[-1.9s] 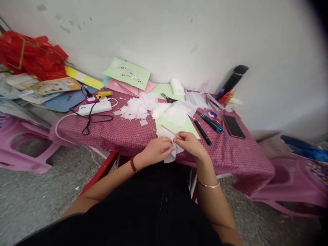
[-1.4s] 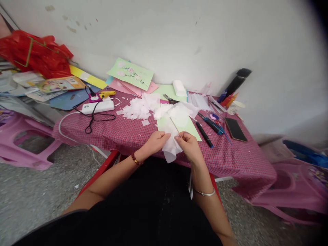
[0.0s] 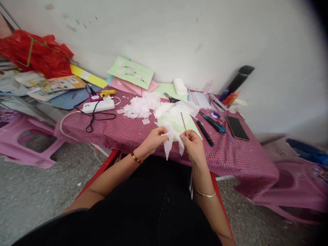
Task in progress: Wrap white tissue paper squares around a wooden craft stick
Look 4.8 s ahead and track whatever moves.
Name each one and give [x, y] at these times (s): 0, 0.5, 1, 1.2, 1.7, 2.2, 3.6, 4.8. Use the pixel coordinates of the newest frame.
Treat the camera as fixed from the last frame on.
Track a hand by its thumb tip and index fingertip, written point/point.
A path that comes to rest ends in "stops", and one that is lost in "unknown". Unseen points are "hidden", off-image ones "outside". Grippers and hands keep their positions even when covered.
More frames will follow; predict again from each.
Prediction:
wooden craft stick: [184, 125] [179, 126] [181, 125] [176, 131] [207, 130] [187, 130] [205, 128] [191, 131]
thin white tissue sheet: [173, 139] [171, 140] [172, 140] [168, 145] [175, 118] [174, 131] [184, 129] [175, 141]
left hand: [168, 139]/[166, 136] [174, 134]/[171, 135] [172, 136]/[170, 141] [157, 119]/[158, 142] [169, 112]/[159, 124] [175, 142]/[173, 143] [178, 143]/[176, 125] [178, 132]/[174, 140]
right hand: [181, 135]/[183, 138] [177, 136]/[180, 139] [179, 136]/[182, 139] [176, 141]/[180, 144] [191, 134]/[190, 135] [178, 135]/[179, 136] [190, 131]/[193, 137] [183, 136]/[183, 138]

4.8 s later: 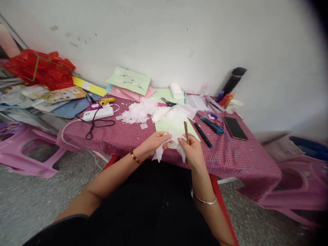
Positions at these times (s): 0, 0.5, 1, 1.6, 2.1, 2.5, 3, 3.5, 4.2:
wooden craft stick: [187, 134] [186, 137] [178, 139] [189, 137] [185, 119] [183, 92] [169, 103] [175, 100] [207, 121]
thin white tissue sheet: [172, 144] [173, 143] [170, 145] [169, 145] [170, 120] [144, 102] [163, 112] [162, 112] [165, 126]
left hand: [173, 135]/[171, 143] [172, 135]/[168, 142] [171, 143]/[168, 147] [167, 142]/[168, 144] [164, 121]/[163, 125] [142, 97]/[143, 101] [154, 110]/[160, 110] [159, 116]/[164, 113] [162, 122]/[164, 125]
right hand: [179, 139]/[180, 141] [177, 142]/[179, 131] [173, 143]/[173, 144] [177, 145]/[178, 143] [178, 123]/[179, 128] [185, 99]/[184, 103] [171, 112]/[171, 110] [172, 113]/[174, 115] [210, 128]/[208, 131]

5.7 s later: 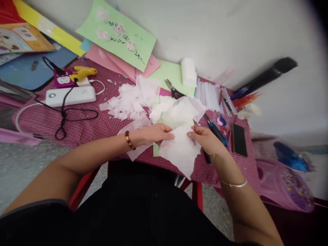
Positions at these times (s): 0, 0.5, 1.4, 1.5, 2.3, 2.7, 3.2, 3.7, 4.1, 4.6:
thin white tissue sheet: [180, 148] [169, 150] [170, 158] stops
crumpled white tissue sheet: [182, 113] [182, 113] [182, 113] [182, 113] [186, 92] [188, 94] [182, 93] [179, 102] [193, 119] [186, 131]
left hand: [175, 138]/[171, 141] [163, 130]/[160, 129] [162, 109]/[163, 104] [162, 104]/[162, 103] [162, 98]/[159, 99] [187, 81]/[190, 76] [178, 76]/[176, 76] [181, 89]/[184, 87] [151, 117]/[147, 118] [153, 108]/[153, 108]
right hand: [188, 133]/[188, 133] [178, 155]/[174, 150] [170, 144]/[165, 144] [171, 143]/[167, 144] [193, 82]/[196, 83] [194, 78]/[195, 79] [209, 80]/[208, 78] [187, 93]/[189, 94] [213, 111]/[217, 103] [186, 117]/[182, 116]

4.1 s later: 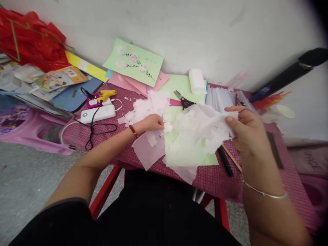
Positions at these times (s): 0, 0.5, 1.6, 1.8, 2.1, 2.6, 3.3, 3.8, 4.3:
crumpled white tissue sheet: [205, 128] [199, 139] [184, 154] stops
folded thick white tissue: hidden hidden [175, 117] [179, 120] [175, 118] [177, 123] [181, 112] [173, 127] [169, 116]
left hand: [163, 127]/[159, 128] [164, 119]/[164, 120] [173, 115]/[172, 111] [165, 113]/[162, 110] [173, 117]/[170, 115] [175, 105]/[175, 107] [169, 104]/[165, 110] [177, 117]/[170, 119] [164, 102]/[162, 101]
right hand: [225, 118]/[229, 110] [197, 126]/[193, 125] [174, 119]/[176, 120] [179, 118]/[181, 121] [177, 120]/[179, 121] [183, 127]/[183, 125] [192, 118]/[200, 118] [173, 122]/[175, 113] [193, 110]/[199, 111]

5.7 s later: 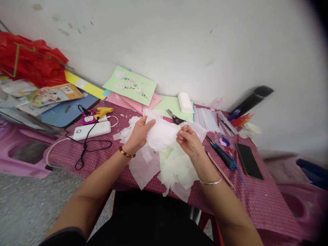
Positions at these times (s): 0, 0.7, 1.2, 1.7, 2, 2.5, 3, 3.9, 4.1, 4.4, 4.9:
folded thick white tissue: [162, 134] [169, 130] [169, 133] [163, 134] [160, 141] [163, 149] [162, 153] [165, 168] [159, 175] [139, 232] [138, 218]
left hand: [158, 122]/[157, 120] [161, 130]/[157, 131] [160, 143]/[160, 139] [161, 126]/[162, 127] [159, 132]/[159, 135] [156, 146]/[157, 142] [160, 142]/[160, 141] [156, 170]/[159, 162] [153, 186]/[151, 184] [151, 206]/[143, 213] [152, 198]/[153, 200]
right hand: [178, 131]/[183, 132] [175, 130]/[174, 129] [174, 130]/[173, 130] [164, 150]/[166, 148] [173, 150]/[174, 145] [180, 142]/[181, 144] [180, 151]/[181, 154] [171, 164]/[174, 174] [170, 171]/[173, 184] [173, 190]/[166, 190] [162, 196]/[164, 199]

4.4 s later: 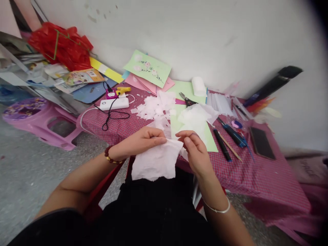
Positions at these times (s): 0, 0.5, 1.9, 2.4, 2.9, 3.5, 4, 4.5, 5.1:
wooden craft stick: [229, 146] [229, 146] [231, 139] [222, 145] [200, 153] [198, 159] [196, 160] [204, 145] [208, 163]
folded thick white tissue: [156, 160] [155, 156] [135, 125] [137, 139] [160, 139] [165, 142] [164, 144] [166, 147] [160, 165]
left hand: [168, 139]/[160, 148] [168, 140]/[167, 144] [145, 121]/[148, 120] [143, 138]/[139, 132] [175, 140]/[175, 141] [177, 144]/[177, 144] [177, 147]/[178, 141] [172, 139]/[171, 142] [173, 154]/[172, 156]
right hand: [185, 137]/[179, 138] [175, 145]/[176, 149] [235, 152]/[239, 153] [199, 147]/[194, 148] [190, 146]/[185, 143] [182, 147]/[182, 145] [178, 145]/[180, 144] [174, 143]/[177, 143] [180, 152]/[183, 150]

